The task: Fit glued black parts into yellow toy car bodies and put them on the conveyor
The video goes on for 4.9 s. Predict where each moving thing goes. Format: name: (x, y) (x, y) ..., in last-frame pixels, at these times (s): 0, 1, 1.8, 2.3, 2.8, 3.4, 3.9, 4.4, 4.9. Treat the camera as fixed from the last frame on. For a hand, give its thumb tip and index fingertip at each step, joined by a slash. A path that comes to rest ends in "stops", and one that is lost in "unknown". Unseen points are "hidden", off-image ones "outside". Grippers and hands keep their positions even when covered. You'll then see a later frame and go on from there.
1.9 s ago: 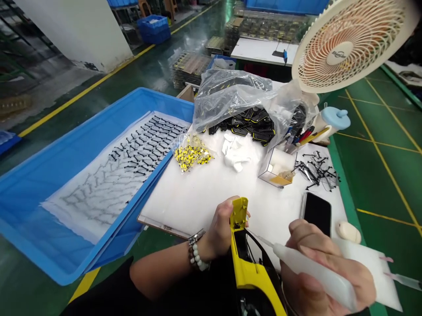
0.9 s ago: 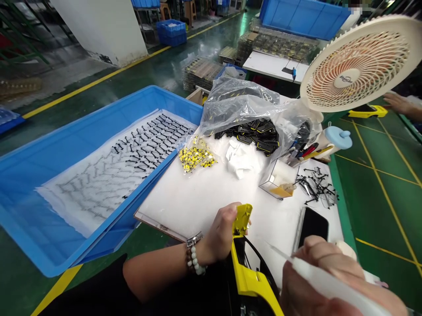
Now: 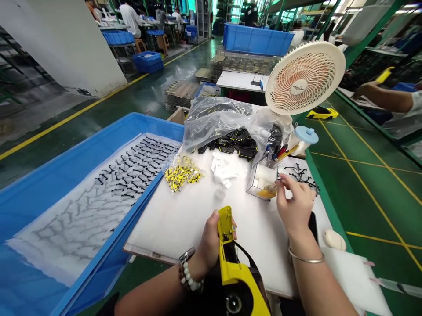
yellow toy car: (241, 279) (249, 284) (235, 272) (246, 287) stops
clear syringe with pink tip: (399, 287) (399, 287) hidden hidden (282, 257) (287, 264) (292, 268) (292, 264) (297, 279)
thin dark rod tool: (280, 180) (266, 233) hidden hidden hidden hidden hidden hidden hidden
left hand: (218, 207)/(232, 227) (219, 205)/(235, 225) (217, 208)/(231, 224) (222, 215)/(235, 232) unknown
right hand: (279, 183)/(281, 176) (282, 235)/(300, 233) unknown

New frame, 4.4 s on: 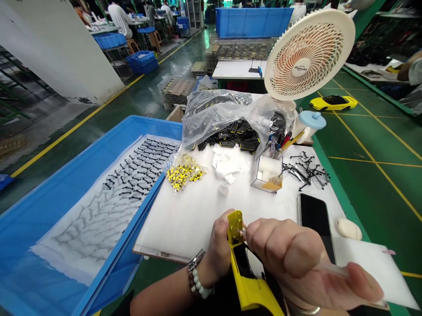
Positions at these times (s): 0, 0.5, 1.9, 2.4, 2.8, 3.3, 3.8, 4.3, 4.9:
yellow toy car: (255, 285) (255, 286) (256, 286) (250, 277) (243, 262) (242, 268) (244, 279) (248, 279) (248, 281)
clear syringe with pink tip: (303, 259) (308, 273) (301, 255) (378, 261) (413, 265) stops
black-edged clear toy window: hidden hidden hidden hidden hidden (307, 179) (288, 193) (247, 222) (247, 223)
right hand: (377, 270)/(308, 284) (376, 293)/(314, 297) (346, 270)/(304, 271) unknown

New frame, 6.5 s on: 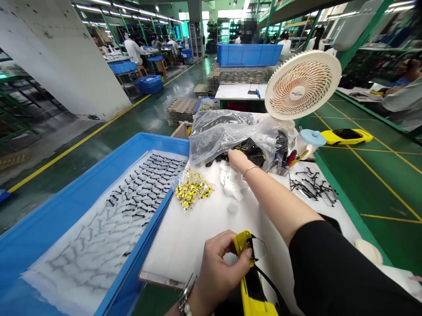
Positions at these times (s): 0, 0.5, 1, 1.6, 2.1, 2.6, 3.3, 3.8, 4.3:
yellow toy car: (258, 291) (270, 308) outside outside outside outside outside outside outside
black-edged clear toy window: (259, 248) (266, 251) (283, 264) (286, 281) (284, 272) (282, 265) (282, 270) (279, 266) (280, 273)
black door panel with yellow trim: (229, 154) (244, 152) (253, 188) (280, 289) (267, 271) (266, 265) (263, 264) (261, 262) (263, 267)
left hand: (247, 250)/(246, 257) (252, 254)/(252, 260) (260, 285)/(272, 255) (265, 305)/(284, 272) (273, 287)/(280, 269) (263, 276)/(271, 259) (261, 277)/(267, 267) (262, 275)/(264, 267) (264, 274)/(272, 268)
right hand: (224, 161)/(228, 155) (247, 159)/(244, 152) unknown

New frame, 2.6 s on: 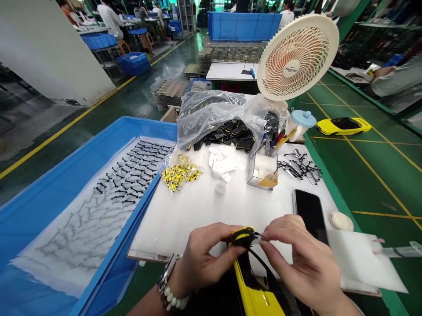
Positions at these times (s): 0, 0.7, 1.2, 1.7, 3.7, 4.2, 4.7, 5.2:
yellow toy car: (258, 288) (256, 293) (257, 293) (258, 305) (256, 296) (254, 296) (251, 222) (233, 205)
black-edged clear toy window: (258, 236) (257, 240) (256, 237) (256, 243) (257, 252) hidden hidden hidden
left hand: (240, 247)/(248, 232) (238, 248)/(243, 239) (240, 246)/(240, 239) (239, 245)/(247, 238) outside/(248, 278) outside outside/(230, 233) (235, 232)/(223, 202)
right hand: (268, 243)/(265, 240) (252, 247)/(253, 224) (241, 249)/(238, 225) (240, 255)/(235, 239) (262, 266)/(256, 264) (329, 302)/(263, 250) (267, 297)/(292, 212) (247, 253)/(286, 210)

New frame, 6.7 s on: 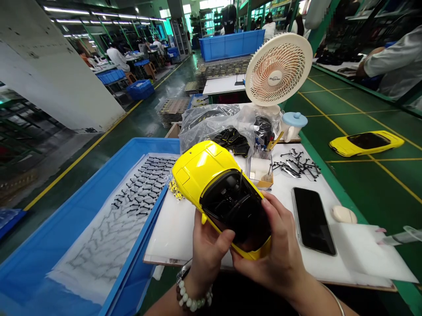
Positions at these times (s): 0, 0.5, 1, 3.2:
yellow toy car: (223, 198) (226, 194) (222, 198) outside
left hand: (229, 228)/(215, 202) (236, 236)/(217, 206) (217, 220)/(217, 201) unknown
right hand: (239, 237)/(266, 199) (240, 235)/(269, 199) (239, 234)/(262, 201) outside

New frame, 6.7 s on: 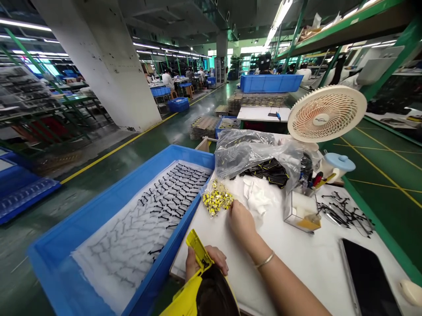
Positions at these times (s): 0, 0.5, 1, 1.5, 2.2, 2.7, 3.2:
yellow toy car: (233, 305) outside outside outside outside outside outside
white glue bottle: (256, 219) (256, 219) (256, 219) (256, 219) (256, 219) (262, 219) (322, 226)
tiny yellow side mirror: (232, 205) (274, 265) (275, 261) (273, 262) (271, 268) hidden hidden
right hand: (228, 209)/(230, 208) (274, 267)/(276, 267) (276, 265)/(276, 263) (273, 265)/(274, 252) (273, 260)/(279, 255) (259, 218)/(264, 218) (331, 217)/(324, 235)

